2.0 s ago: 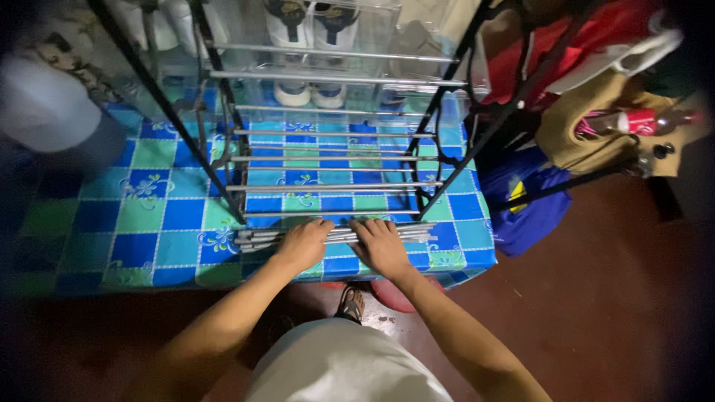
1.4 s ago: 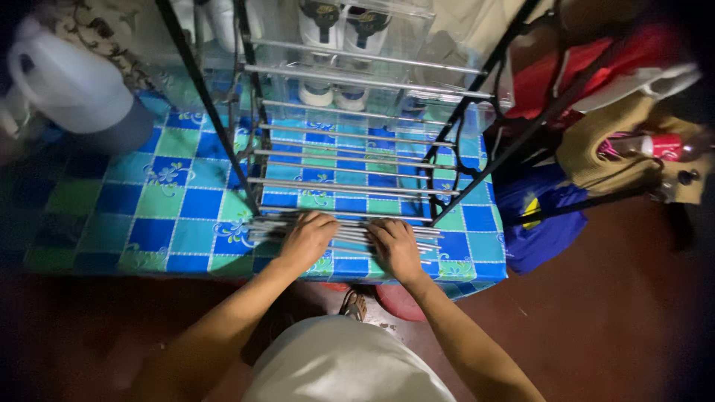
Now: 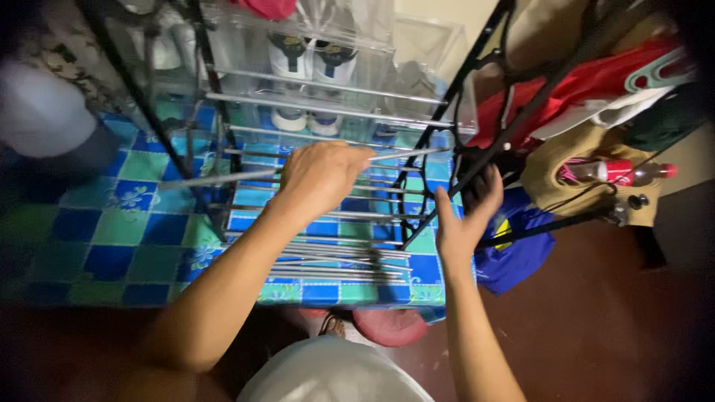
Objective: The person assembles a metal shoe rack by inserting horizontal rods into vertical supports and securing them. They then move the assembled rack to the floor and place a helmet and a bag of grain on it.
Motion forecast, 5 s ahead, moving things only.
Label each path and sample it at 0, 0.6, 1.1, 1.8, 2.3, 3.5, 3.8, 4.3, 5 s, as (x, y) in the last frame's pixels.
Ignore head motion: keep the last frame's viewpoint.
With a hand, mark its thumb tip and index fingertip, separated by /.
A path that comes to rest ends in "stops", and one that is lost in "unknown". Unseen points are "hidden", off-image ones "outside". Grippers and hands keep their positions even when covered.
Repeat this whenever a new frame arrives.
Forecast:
silver metal rod: (302, 169) (312, 153) (311, 126) (329, 133) (329, 125) (345, 136) (345, 136) (337, 128) (337, 128)
black-framed metal shoe rack: (326, 134) (327, 133) (328, 123) (332, 123) (332, 123) (341, 131) stops
left hand: (364, 163)/(369, 156) (390, 150)/(375, 154) (405, 140)/(382, 143) (380, 147)/(386, 137) (195, 134)/(158, 127) (207, 131)/(205, 108) (213, 130)/(214, 119) (224, 135)/(213, 119) (215, 117)/(215, 110)
right hand: (440, 198)/(488, 178) (447, 174)/(447, 153) (462, 166)/(451, 155) (449, 176)/(500, 160) (287, 123)/(286, 97) (238, 125)/(229, 115) (238, 126)/(229, 117) (418, 160)/(458, 154) (465, 168)/(471, 140)

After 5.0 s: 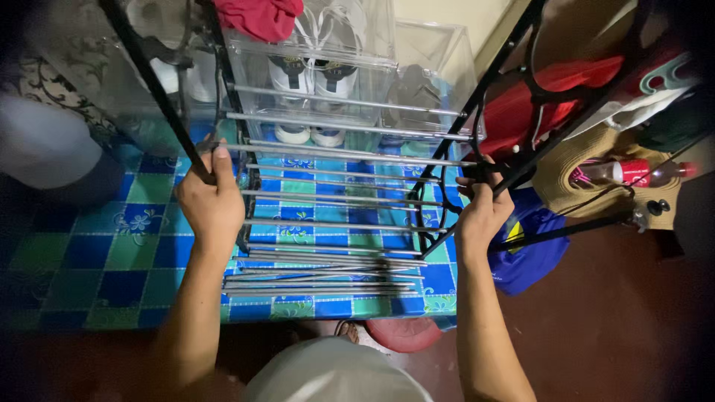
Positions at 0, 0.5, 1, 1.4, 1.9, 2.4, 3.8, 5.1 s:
silver metal rod: hidden hidden hidden (329, 262) (344, 212) (344, 209) (337, 189) (359, 189)
left hand: (223, 150)/(222, 141) (341, 268)/(346, 268) (342, 277)/(344, 269) (361, 263)/(369, 250) (374, 216)/(383, 203) (379, 209)/(385, 201) (364, 199)/(380, 183) (206, 159)/(196, 169)
right hand: (478, 184)/(484, 154) (467, 189)/(497, 164) (508, 223)/(516, 207) (500, 215)/(507, 199) (479, 203)/(486, 189) (481, 204)/(485, 192) (434, 213)/(457, 184) (251, 187)/(247, 177)

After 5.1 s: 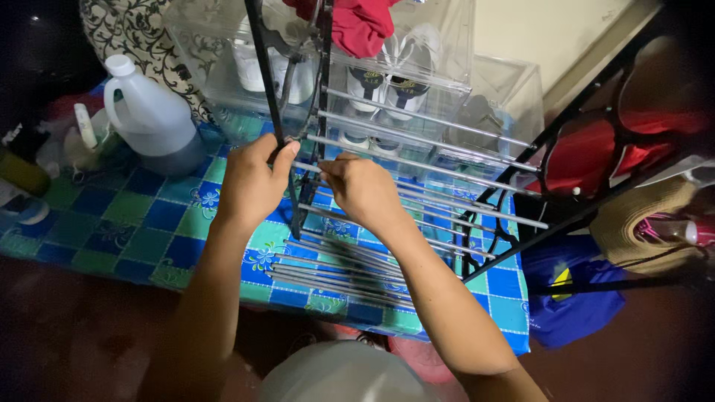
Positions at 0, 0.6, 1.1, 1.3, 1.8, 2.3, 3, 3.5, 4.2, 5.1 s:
black-framed metal shoe rack: (416, 162) (417, 160) (418, 161) (417, 161) (417, 162) (420, 162) (418, 164) (421, 161) (421, 161) (432, 154)
left hand: (296, 144)/(284, 152) (297, 149)/(285, 164) (298, 150)/(290, 165) (295, 151)/(293, 158) (284, 163)/(293, 151) (289, 193)/(294, 151) (300, 192)/(292, 150) (351, 263)/(356, 254) (363, 294)/(374, 284) (473, 119)/(460, 123)
right hand: (324, 176)/(322, 167) (324, 176)/(323, 169) (325, 178)/(324, 169) (324, 177)/(322, 169) (325, 177)/(322, 169) (324, 179)/(323, 169) (328, 182)/(322, 170) (447, 231)/(444, 219) (504, 262)/(529, 253) (648, 174)/(617, 182)

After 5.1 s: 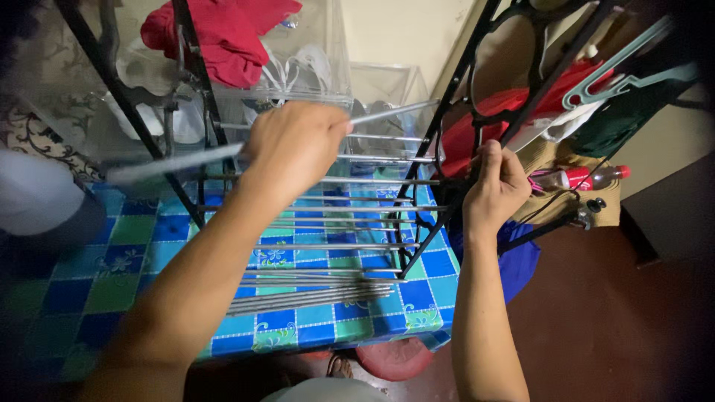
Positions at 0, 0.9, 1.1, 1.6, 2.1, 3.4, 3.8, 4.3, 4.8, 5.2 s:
silver metal rod: (279, 142) (329, 98) (308, 57) (311, 73) (310, 59) (323, 68) (316, 71) (345, 69) (347, 73) (365, 79)
black-framed metal shoe rack: (322, 165) (321, 164) (321, 163) (322, 159) (318, 158) (322, 153) (326, 149) (326, 149) (327, 159) (341, 160)
left hand: (342, 128)/(335, 133) (405, 75)/(411, 66) (428, 73)/(416, 77) (413, 78)/(413, 80) (410, 72)/(413, 75) (418, 78)/(424, 72) (416, 87)/(438, 69) (243, 39)/(250, 38) (183, 38)/outside (186, 45)/(154, 15)
right hand: (494, 145)/(478, 156) (462, 93)/(456, 95) (466, 93)/(462, 98) (464, 89)/(454, 92) (463, 91)/(454, 94) (463, 91)/(459, 102) (566, 83)/(557, 90) (306, 70)/(297, 45) (214, 67)/(209, 62) (224, 72)/(212, 64)

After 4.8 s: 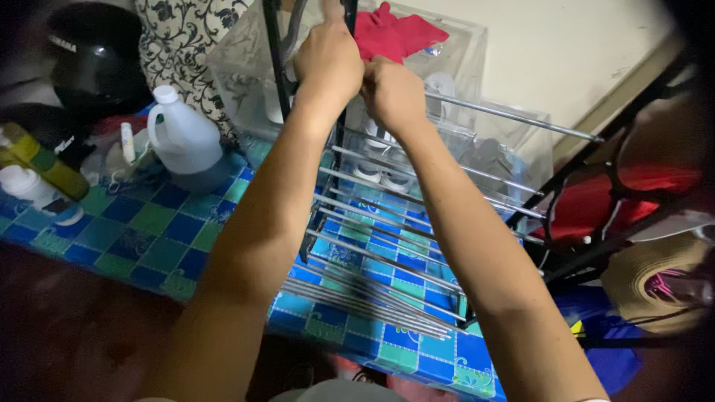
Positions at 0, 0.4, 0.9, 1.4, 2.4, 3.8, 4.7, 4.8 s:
silver metal rod: (475, 107) (493, 119) (496, 119) (493, 118) (466, 102) stops
silver metal rod: hidden hidden hidden hidden hidden (393, 296) (453, 176) (453, 163)
black-framed metal shoe rack: (430, 184) (442, 190) (446, 192) (447, 192) (434, 185) stops
left hand: (344, 50)/(328, 7) (344, 56)/(329, 29) (348, 59)/(342, 39) (355, 55)/(354, 45) (379, 316)/(392, 304) (345, 279)/(353, 271) (255, 77)/(303, 50) (263, 49)/(306, 43)
right hand: (360, 79)/(357, 74) (367, 85)/(359, 76) (375, 79)/(363, 67) (375, 80)/(370, 69) (395, 334)/(394, 331) (464, 349)/(469, 337) (518, 253)/(509, 218) (516, 222)/(507, 196)

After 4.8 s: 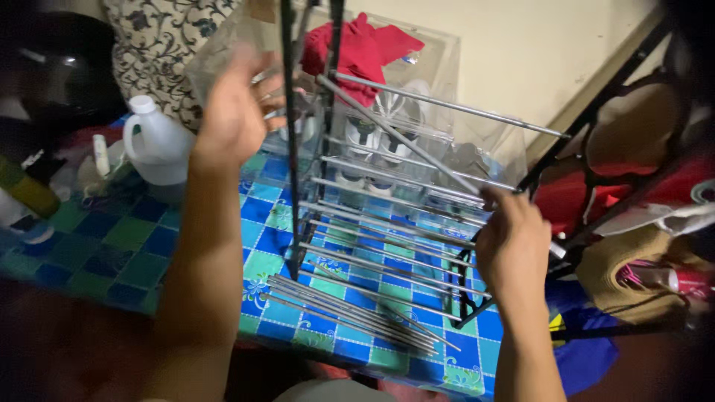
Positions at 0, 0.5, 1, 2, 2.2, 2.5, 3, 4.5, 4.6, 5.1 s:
silver metal rod: (436, 164) (432, 147) (460, 154) (447, 145) (448, 145) (456, 146) (479, 118) (417, 114) stops
black-framed metal shoe rack: (422, 182) (418, 193) (415, 202) (411, 181) (412, 180) (414, 181) (414, 182) (410, 175) (405, 177) (404, 180)
left hand: (248, 57)/(290, 52) (330, 86)/(333, 83) (340, 100)/(334, 89) (318, 83)/(326, 85) (316, 83)/(324, 85) (313, 83)/(323, 83) (306, 87)/(323, 80) (546, 139)/(554, 141) (540, 137)/(554, 136) (540, 140)/(549, 142)
right hand: (497, 218)/(487, 193) (384, 146)/(382, 112) (370, 122)/(363, 108) (356, 120)/(348, 105) (356, 123)/(347, 105) (335, 115)/(335, 103) (328, 106)/(326, 98) (605, 175)/(601, 160) (611, 176)/(603, 162) (594, 180)/(596, 168)

